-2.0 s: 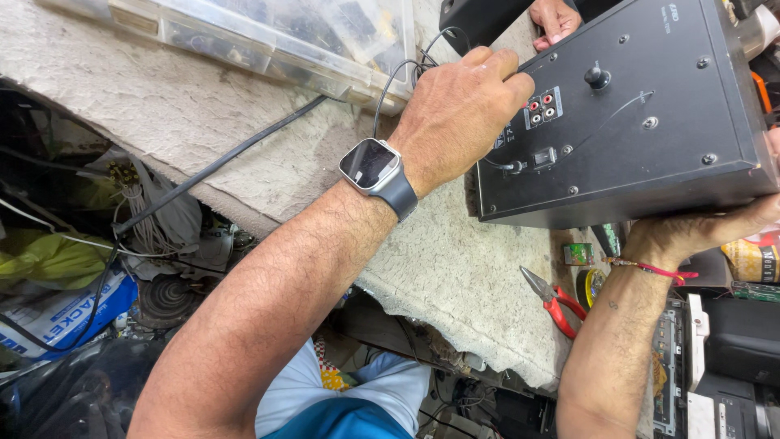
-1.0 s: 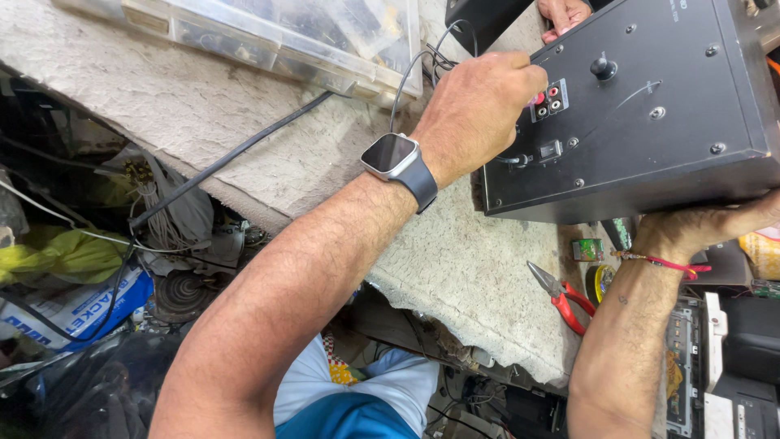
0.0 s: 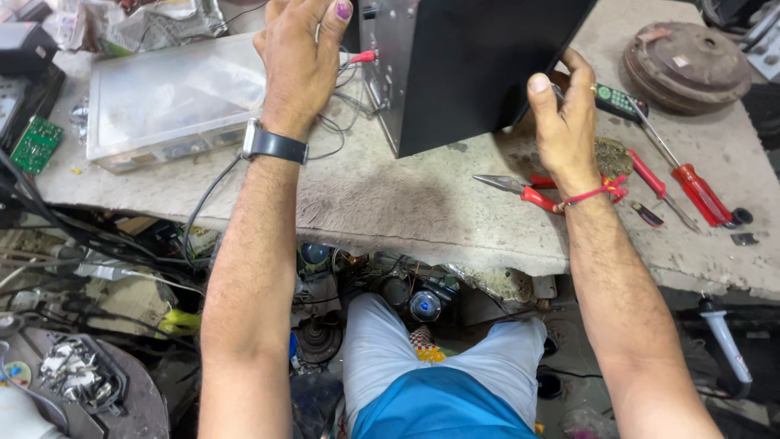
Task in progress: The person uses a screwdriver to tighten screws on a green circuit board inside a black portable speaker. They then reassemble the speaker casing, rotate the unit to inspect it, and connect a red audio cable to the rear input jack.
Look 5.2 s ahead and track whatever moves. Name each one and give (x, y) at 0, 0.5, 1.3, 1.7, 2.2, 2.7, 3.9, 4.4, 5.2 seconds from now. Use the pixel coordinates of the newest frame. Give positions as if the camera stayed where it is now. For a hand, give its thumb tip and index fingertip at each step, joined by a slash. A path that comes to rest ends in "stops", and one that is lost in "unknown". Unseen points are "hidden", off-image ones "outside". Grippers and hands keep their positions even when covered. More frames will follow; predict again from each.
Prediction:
black speaker box: (469, 67) (453, 68) (451, 47) (459, 42) (470, 34) outside outside outside outside
red and black USB drive: (647, 215) (647, 215) (647, 215) (647, 215) (669, 232) outside (479, 24) (547, 68) (526, 77)
left hand: (344, 14)/(340, 20) (359, 30)/(362, 15) (447, 23)/outside unknown
right hand: (535, 82)/(557, 49) (493, 115)/(562, 54) (435, 184)/(501, 99) (514, 207)/(535, 170) (680, 224)/(696, 223) outside outside (535, 24)/(541, 2) (528, 47)/(532, 27)

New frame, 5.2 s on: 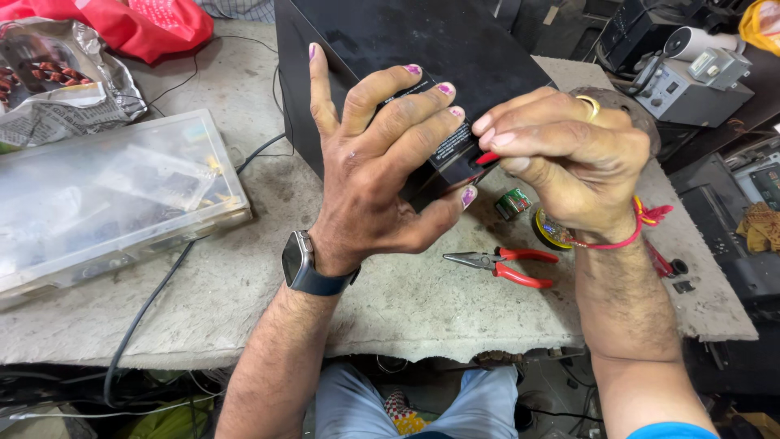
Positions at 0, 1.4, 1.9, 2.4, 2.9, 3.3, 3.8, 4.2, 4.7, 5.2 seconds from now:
black speaker box: (408, 79) (389, 72) (387, 80) (417, 133) (405, 162) (408, 160) (417, 161) (412, 161) (405, 164) (414, 154)
red and black USB drive: (486, 159) (484, 166) (481, 187) (527, 241) (511, 262) (507, 252) (502, 263) (486, 273) (504, 265) (537, 237)
left hand: (471, 187)/(462, 121) (475, 198)/(452, 133) (473, 211)/(454, 150) (465, 269)/(462, 202) (465, 282)/(464, 218) (467, 259)/(466, 222) (463, 287)/(464, 222) (462, 288)/(461, 219) (442, 266)/(463, 221) (458, 254)/(473, 212)
right hand: (495, 158)/(497, 140) (494, 163)/(499, 149) (497, 183)/(499, 174) (549, 231)/(556, 202) (520, 253)/(537, 235) (516, 245)/(534, 233) (510, 247)/(521, 245) (506, 247)/(504, 256) (511, 252)/(527, 240) (541, 234)/(555, 214)

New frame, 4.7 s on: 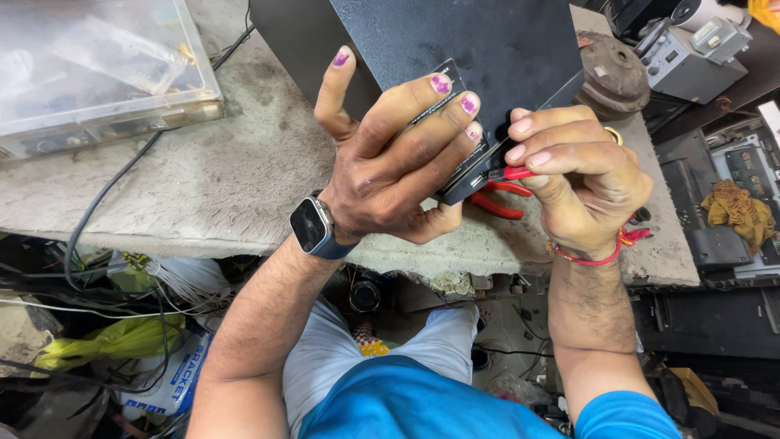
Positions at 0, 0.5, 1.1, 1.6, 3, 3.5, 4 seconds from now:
black speaker box: (427, 61) (437, 53) (447, 40) (445, 45) (449, 22) outside outside
red and black USB drive: (514, 173) (552, 151) (558, 141) (535, 151) (537, 122) stops
left hand: (446, 180)/(476, 134) (462, 173)/(487, 126) (468, 164)/(505, 112) (467, 167)/(504, 115) (491, 150)/(494, 102) (500, 130)/(490, 73) (479, 22)/outside
right hand: (521, 168)/(539, 158) (553, 154)/(571, 136) (551, 146)/(570, 128) (532, 152)/(547, 140) (528, 137)/(588, 4) (512, 120)/(553, 57) (547, 1)/outside

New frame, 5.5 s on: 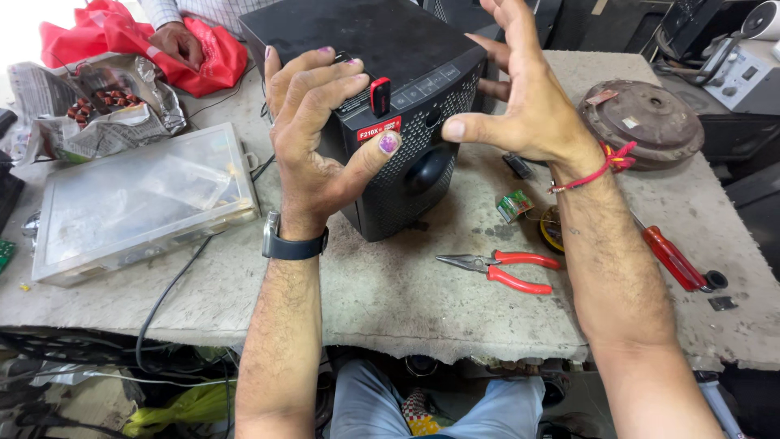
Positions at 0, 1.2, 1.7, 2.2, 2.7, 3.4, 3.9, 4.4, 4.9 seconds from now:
black speaker box: (378, 98) (480, 121) (472, 108) (472, 99) (481, 102) (485, 96) stops
audio cable with red plug: hidden (339, 140) (353, 135) (363, 128) (361, 132) (333, 164) (349, 180) (351, 173) (346, 167)
left hand: (396, 139)/(363, 84) (324, 141)/(339, 151) (347, 141)/(344, 131) (352, 122)/(353, 129) (356, 130)/(360, 126) (329, 178)/(334, 152) (350, 190)/(349, 166) (355, 187)/(351, 167) (354, 180)/(347, 159)
right hand: (448, 134)/(495, 3) (518, 128)/(521, 83) (509, 136)/(496, 92) (514, 131)/(499, 83) (520, 134)/(511, 85) (473, 214)/(509, 150) (355, 180)/(348, 166) (365, 173)/(358, 162) (361, 173)/(350, 158)

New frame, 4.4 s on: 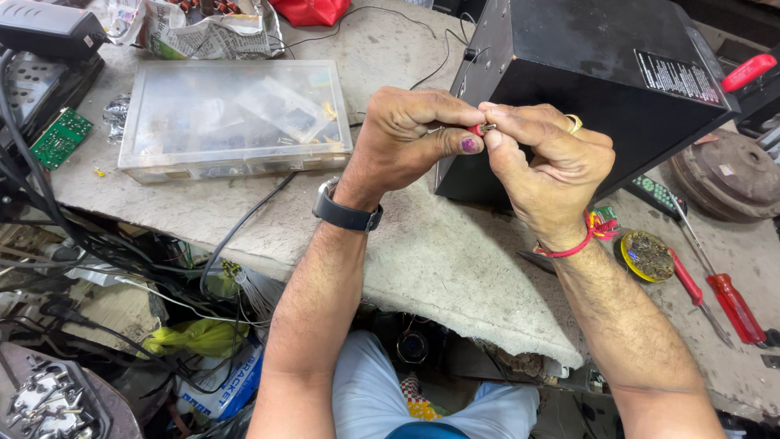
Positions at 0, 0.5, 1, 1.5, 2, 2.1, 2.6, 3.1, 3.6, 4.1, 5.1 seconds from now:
black speaker box: (591, 85) (591, 85) (591, 85) (591, 85) (591, 85) (591, 85) (591, 85) (591, 85) (594, 79) (595, 72) (584, 70)
audio cable with red plug: (478, 128) (474, 120) (481, 123) (482, 123) (488, 120) (491, 119) (500, 119) (446, 90) (468, 92) stops
left hand: (476, 145)/(479, 121) (477, 136)/(478, 111) (486, 136)/(484, 116) (485, 134)/(481, 114) (489, 127)/(486, 113) (489, 124)/(488, 111) (500, 122)/(495, 109) (441, 85)/(445, 77) (460, 87)/(461, 87) (459, 82)/(461, 85) (457, 77)/(452, 77)
right hand: (492, 132)/(493, 116) (490, 131)/(487, 110) (495, 126)/(493, 113) (497, 127)/(495, 110) (496, 126)/(497, 109) (497, 124)/(498, 109) (505, 124)/(506, 102) (526, 94)/(558, 44) (533, 81)/(567, 35) (560, 79)/(597, 79) (518, 97)/(562, 26)

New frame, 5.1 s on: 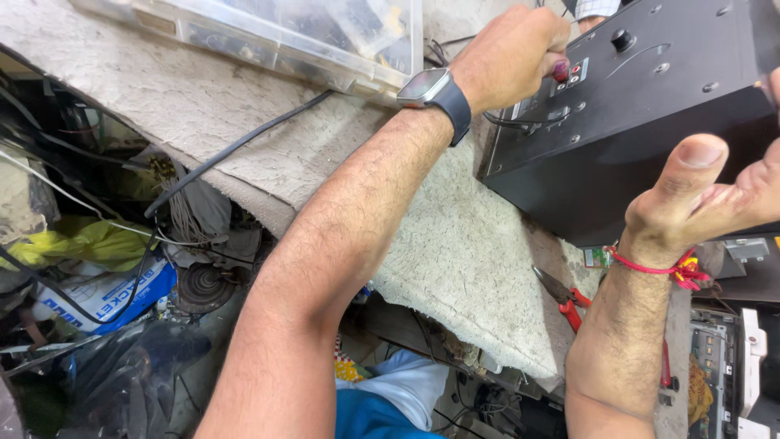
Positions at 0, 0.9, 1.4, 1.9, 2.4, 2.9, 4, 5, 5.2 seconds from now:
audio cable with red plug: (562, 76) (553, 74) (552, 74) (548, 76) (544, 79) (553, 86) stops
left hand: (559, 59)/(554, 56) (558, 59)/(532, 63) (554, 71)/(549, 64) unknown
right hand: (695, 138)/(764, 82) (680, 131)/(777, 75) (684, 129)/(775, 73) (674, 128)/(770, 72) (681, 132)/(771, 83) (680, 135)/(765, 84) (673, 139)/(777, 77) (671, 133)/(778, 79) (675, 132)/(778, 75)

